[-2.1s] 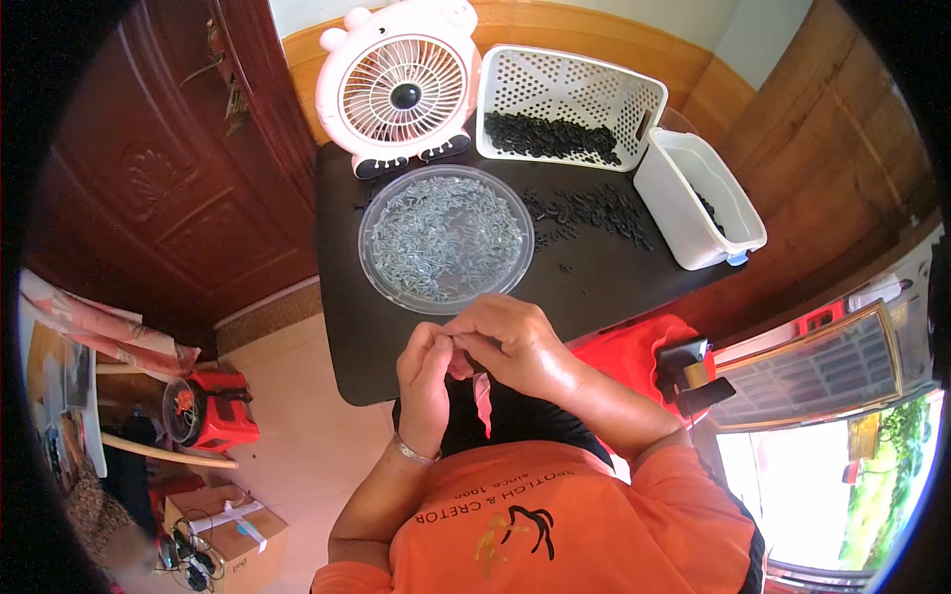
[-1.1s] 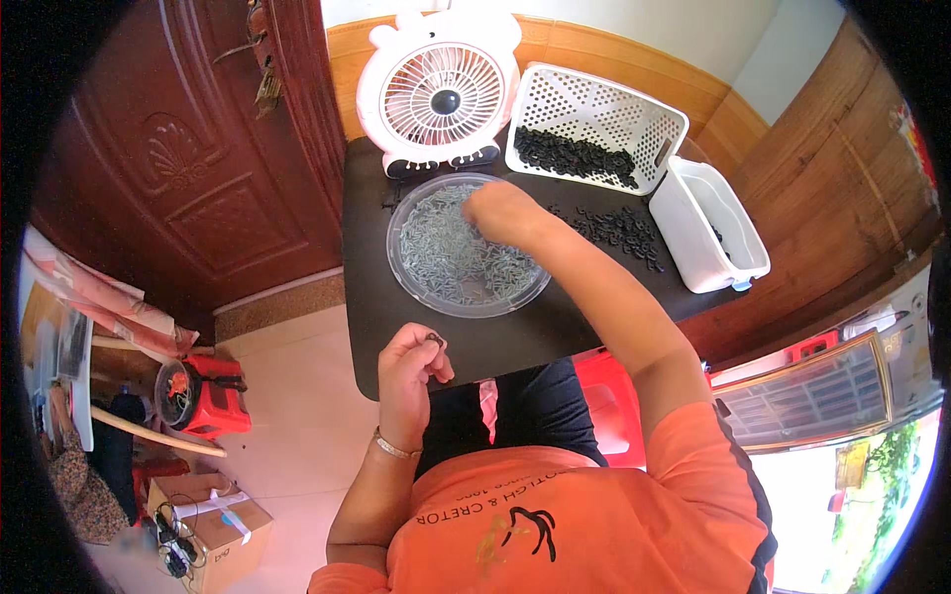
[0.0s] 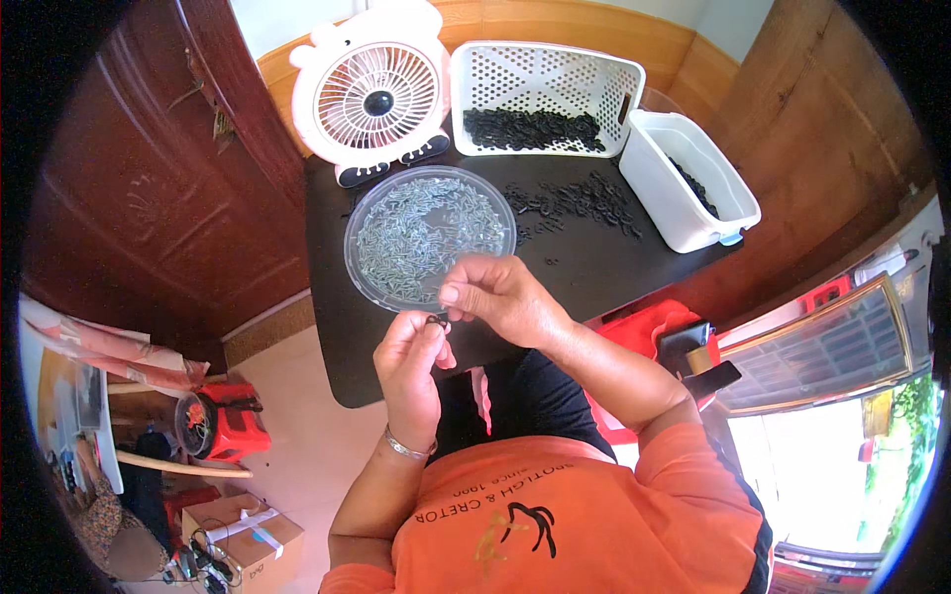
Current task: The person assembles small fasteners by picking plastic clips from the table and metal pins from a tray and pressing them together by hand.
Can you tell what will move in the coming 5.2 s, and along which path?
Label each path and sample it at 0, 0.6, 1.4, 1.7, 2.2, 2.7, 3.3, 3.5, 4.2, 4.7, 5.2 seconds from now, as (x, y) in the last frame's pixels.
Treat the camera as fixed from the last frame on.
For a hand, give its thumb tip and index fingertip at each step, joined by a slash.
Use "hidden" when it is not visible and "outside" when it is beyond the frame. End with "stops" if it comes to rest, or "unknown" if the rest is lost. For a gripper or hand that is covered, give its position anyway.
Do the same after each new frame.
black plastic clip: hidden hidden hidden hidden hidden (521, 230) (453, 308) (453, 320) (449, 303) (448, 313) (449, 320)
right hand: (444, 292)/(449, 306) (453, 309)/(457, 315) (534, 233)/(537, 227) (540, 214)/(548, 206) (554, 212)/(550, 207) (531, 235)/(521, 217) (465, 318)/(446, 295) (462, 332)/(445, 313) (461, 308)/(444, 296) (458, 318)/(442, 306) (461, 328)/(448, 318)

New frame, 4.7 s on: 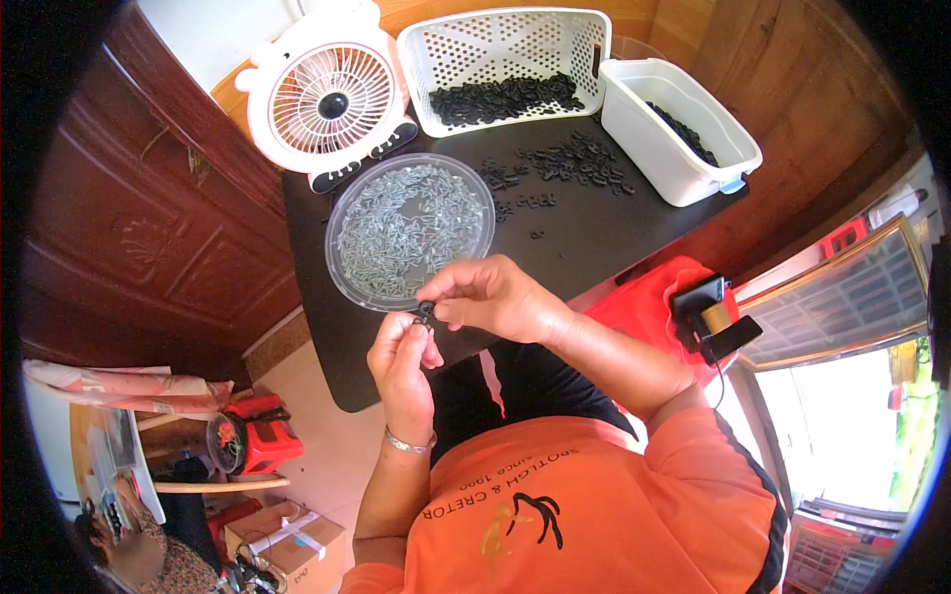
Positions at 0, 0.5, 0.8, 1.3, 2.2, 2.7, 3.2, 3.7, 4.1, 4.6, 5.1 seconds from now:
black plastic clip: (422, 319) (426, 322) (423, 322) (422, 323) (429, 322) (436, 335) (438, 339) (439, 337) hidden hidden hidden
black plastic clip: (426, 307) (429, 314) (427, 315) (424, 317) (432, 318) (440, 331) (440, 338) (440, 336) hidden hidden hidden
left hand: (415, 326)/(424, 336) (422, 326)/(430, 336) (417, 326)/(426, 339) (415, 329)/(423, 344) (413, 322)/(427, 330) (417, 325)/(429, 344) (416, 331)/(435, 347) (417, 333)/(439, 342) (430, 325)/(451, 333) stops
right hand: (437, 312)/(421, 302) (442, 321)/(428, 313) (439, 320)/(423, 310) (438, 325)/(420, 311) (437, 343)/(428, 306) (445, 352)/(433, 319) (444, 357)/(432, 323) (442, 351)/(433, 324) (487, 289)/(485, 257) (612, 145)/(613, 136) (549, 203)/(557, 194)

